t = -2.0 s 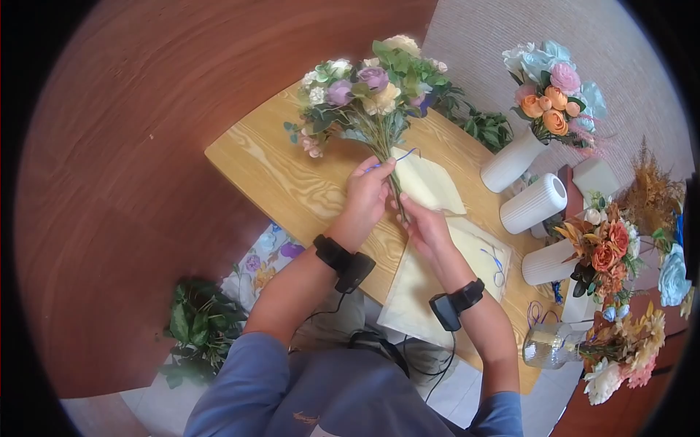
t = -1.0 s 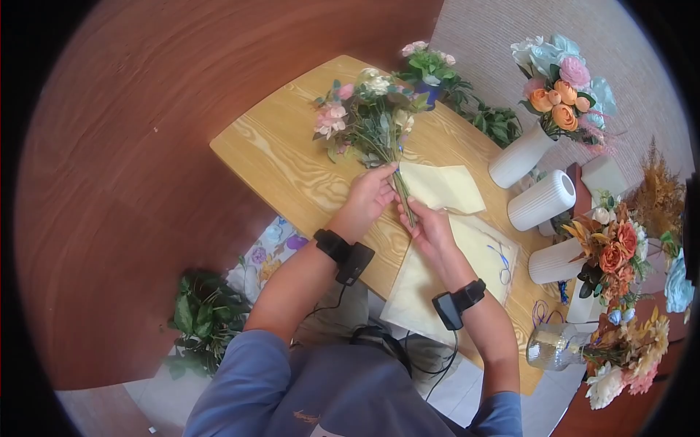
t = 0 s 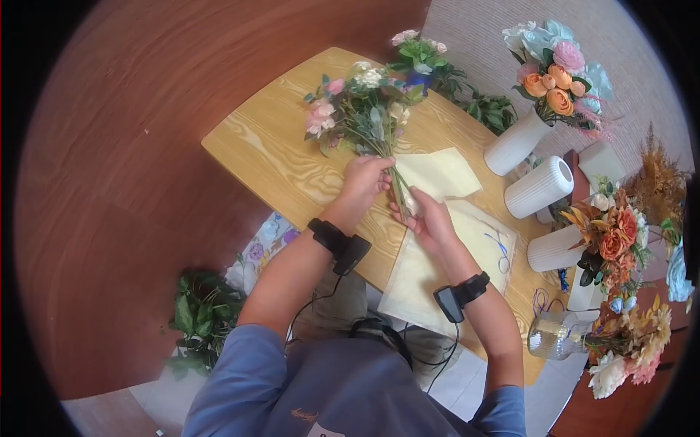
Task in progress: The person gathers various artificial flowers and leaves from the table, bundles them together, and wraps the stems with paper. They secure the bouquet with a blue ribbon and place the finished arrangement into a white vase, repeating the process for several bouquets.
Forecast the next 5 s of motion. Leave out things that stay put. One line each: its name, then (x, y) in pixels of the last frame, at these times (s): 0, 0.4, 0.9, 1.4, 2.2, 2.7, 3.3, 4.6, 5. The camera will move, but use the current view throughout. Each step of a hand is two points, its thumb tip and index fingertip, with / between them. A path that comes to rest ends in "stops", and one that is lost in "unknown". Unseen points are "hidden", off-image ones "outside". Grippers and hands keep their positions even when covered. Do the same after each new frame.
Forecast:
right hand: (414, 190)/(403, 191) (424, 189)/(412, 190) (419, 198)/(409, 201) (413, 206)/(409, 221) (399, 200)/(408, 200) (401, 197)/(404, 200) (403, 188)/(404, 196) (399, 192)/(403, 202) (398, 193)/(403, 204)

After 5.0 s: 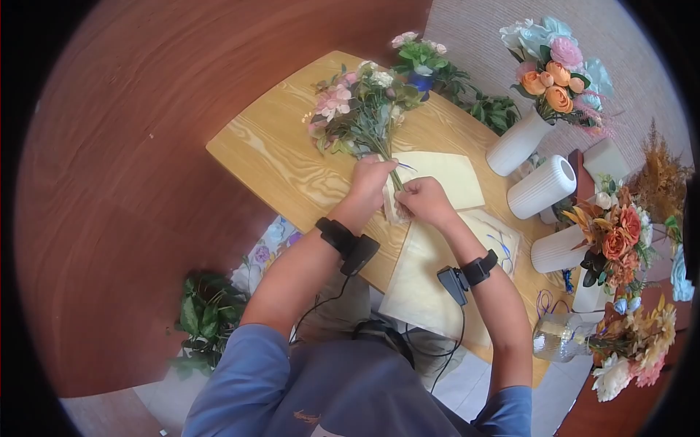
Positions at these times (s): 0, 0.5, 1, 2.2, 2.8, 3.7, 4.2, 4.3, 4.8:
mixed pink, purple and white flower bouquet: (361, 116) (341, 88) (331, 88) (379, 72) (374, 77) (328, 86) (326, 92) stops
cream wrapping paper sheet: (435, 177) (422, 152) (455, 126) (394, 217) (489, 217) (463, 123) (430, 145) (428, 147) (426, 150)
left hand: (395, 160)/(396, 158) (384, 136)/(384, 133) (382, 131)/(385, 128) (414, 143)/(417, 139) (412, 149)/(417, 147) (390, 125)/(393, 124) (392, 132)/(389, 138) stops
right hand: (399, 195)/(404, 206) (400, 182)/(407, 198) (463, 156)/(442, 145) (417, 159)/(400, 166) (426, 170)/(415, 189) (427, 159)/(421, 152) (430, 165)/(426, 159) (429, 167)/(425, 161) (426, 175)/(424, 161)

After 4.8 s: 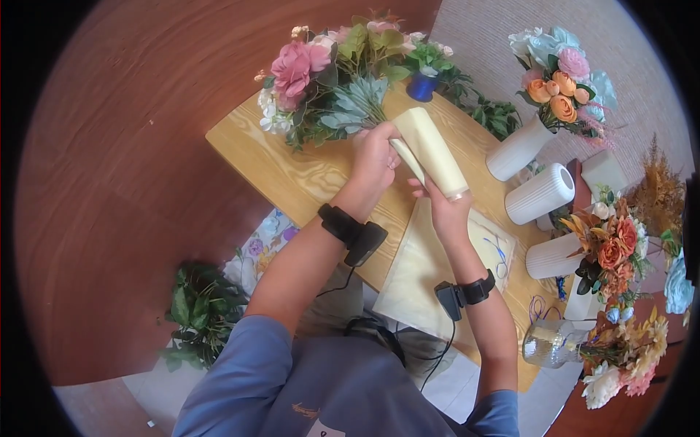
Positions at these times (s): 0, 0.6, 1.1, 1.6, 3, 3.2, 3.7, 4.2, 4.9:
mixed pink, purple and white flower bouquet: (334, 87) (333, 95) (363, 64) (383, 70) (364, 63) (355, 63) (363, 72) (370, 67) (371, 74)
cream wrapping paper sheet: (429, 151) (440, 160) (430, 154) (439, 164) (430, 157) (442, 149) (469, 155) (442, 156) (451, 149)
left hand: (396, 128)/(389, 136) (397, 133)/(393, 136) (396, 128)/(393, 134) (407, 133)/(406, 137) (402, 122)/(394, 131) (404, 119)/(399, 125) (414, 124)/(399, 136) (410, 124)/(412, 130) (411, 126)/(405, 135)
right hand: (428, 175)/(426, 162) (425, 185)/(428, 166) (423, 176)/(422, 163) (460, 169)/(444, 156) (436, 171)/(424, 162) (461, 165)/(452, 151) (432, 176)/(437, 163) (437, 176)/(427, 167) (444, 181)/(446, 167)

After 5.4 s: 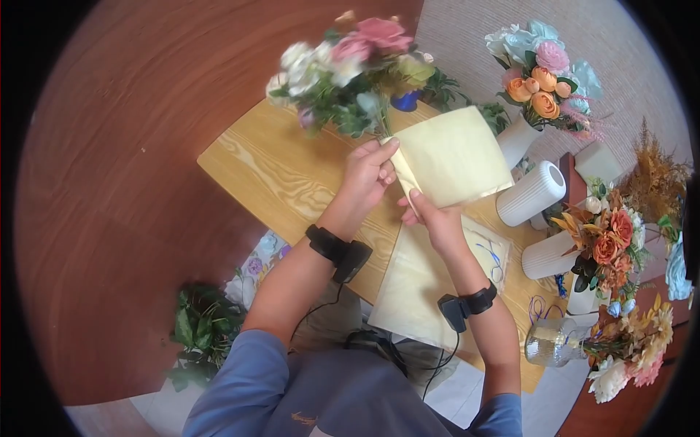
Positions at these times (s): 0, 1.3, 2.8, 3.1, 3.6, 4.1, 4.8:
mixed pink, purple and white flower bouquet: (350, 81) (360, 89) (353, 90) (363, 75) (372, 81) (405, 90) (352, 87)
cream wrapping paper sheet: (446, 158) (441, 164) (429, 174) (431, 174) (420, 186) (435, 201) (423, 162)
left hand: (394, 140)/(392, 148) (394, 142)/(394, 151) (403, 140)/(400, 150) (398, 139)/(403, 146) (397, 149)/(391, 159) (423, 165)/(422, 172) (397, 137)/(391, 146)
right hand: (415, 190)/(410, 188) (425, 191)/(421, 179) (419, 200)/(424, 195) (421, 199)/(424, 187) (458, 204)/(451, 178) (462, 174)/(452, 172) (418, 196)/(422, 184)

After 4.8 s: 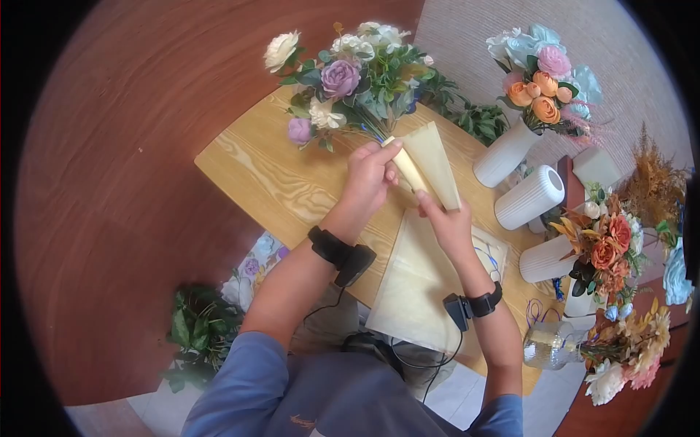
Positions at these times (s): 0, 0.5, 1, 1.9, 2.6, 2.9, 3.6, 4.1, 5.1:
mixed pink, purple and white flower bouquet: (352, 90) (349, 95) (350, 104) (335, 104) (353, 96) (350, 95) (368, 92) (415, 93) (420, 110)
cream wrapping paper sheet: (422, 166) (424, 177) (426, 181) (424, 180) (413, 172) (417, 167) (416, 186) (422, 195) (441, 204)
left hand: (396, 140)/(391, 149) (396, 148)/(398, 152) (399, 150)/(403, 151) (400, 154)/(418, 149) (411, 155)/(413, 150) (406, 152)/(409, 146) (414, 162)/(415, 156) (409, 173)/(422, 165) (460, 198)/(469, 217)
right hand: (417, 200)/(421, 188) (429, 194)/(422, 194) (433, 198)/(427, 187) (436, 194)/(429, 181) (418, 196)/(418, 175) (422, 188)/(420, 175) (413, 200)/(421, 201) (432, 212)/(427, 236) (457, 224)/(442, 244)

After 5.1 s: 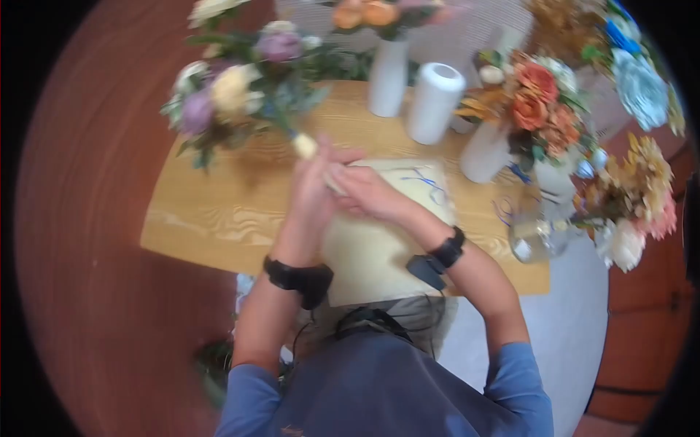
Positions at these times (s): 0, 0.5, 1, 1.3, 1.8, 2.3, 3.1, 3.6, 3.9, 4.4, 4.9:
mixed pink, purple and white flower bouquet: (243, 90) (281, 84) (285, 128) (296, 116) (295, 116) (302, 114) (300, 115) (313, 111) (287, 114) (287, 93) (282, 60)
cream wrapping paper sheet: (313, 155) (349, 160) (344, 182) (343, 171) (347, 171) (351, 171) (346, 172) (352, 164) (347, 162) (340, 160) (337, 133)
knotted blue ribbon: (504, 209) (504, 209) (504, 209) (509, 203) (466, 185) hidden hidden (457, 203) stops
long blue ribbon: (523, 202) (523, 202) (523, 202) (523, 202) (523, 202) (525, 201) (530, 198) (510, 203) (467, 136) (322, 142) (316, 141)
left hand: (325, 139)/(351, 152) (374, 194)/(358, 197) (497, 207)/(498, 204) (499, 196)/(497, 194) (465, 164)/(463, 164) (499, 212)/(498, 212) (514, 207)/(518, 208) (490, 187)/(492, 187) (454, 164)/(455, 158) (307, 153)/(308, 148) (299, 154)/(304, 152)
right hand: (342, 165)/(341, 192) (358, 171)/(359, 190) (359, 189)/(353, 202) (367, 181)/(356, 193) (365, 176)/(351, 184) (368, 181)/(355, 192) (361, 182)/(357, 198) (389, 178)/(371, 190) (359, 179)/(345, 185) (351, 164)/(356, 186) (352, 138)/(359, 163)

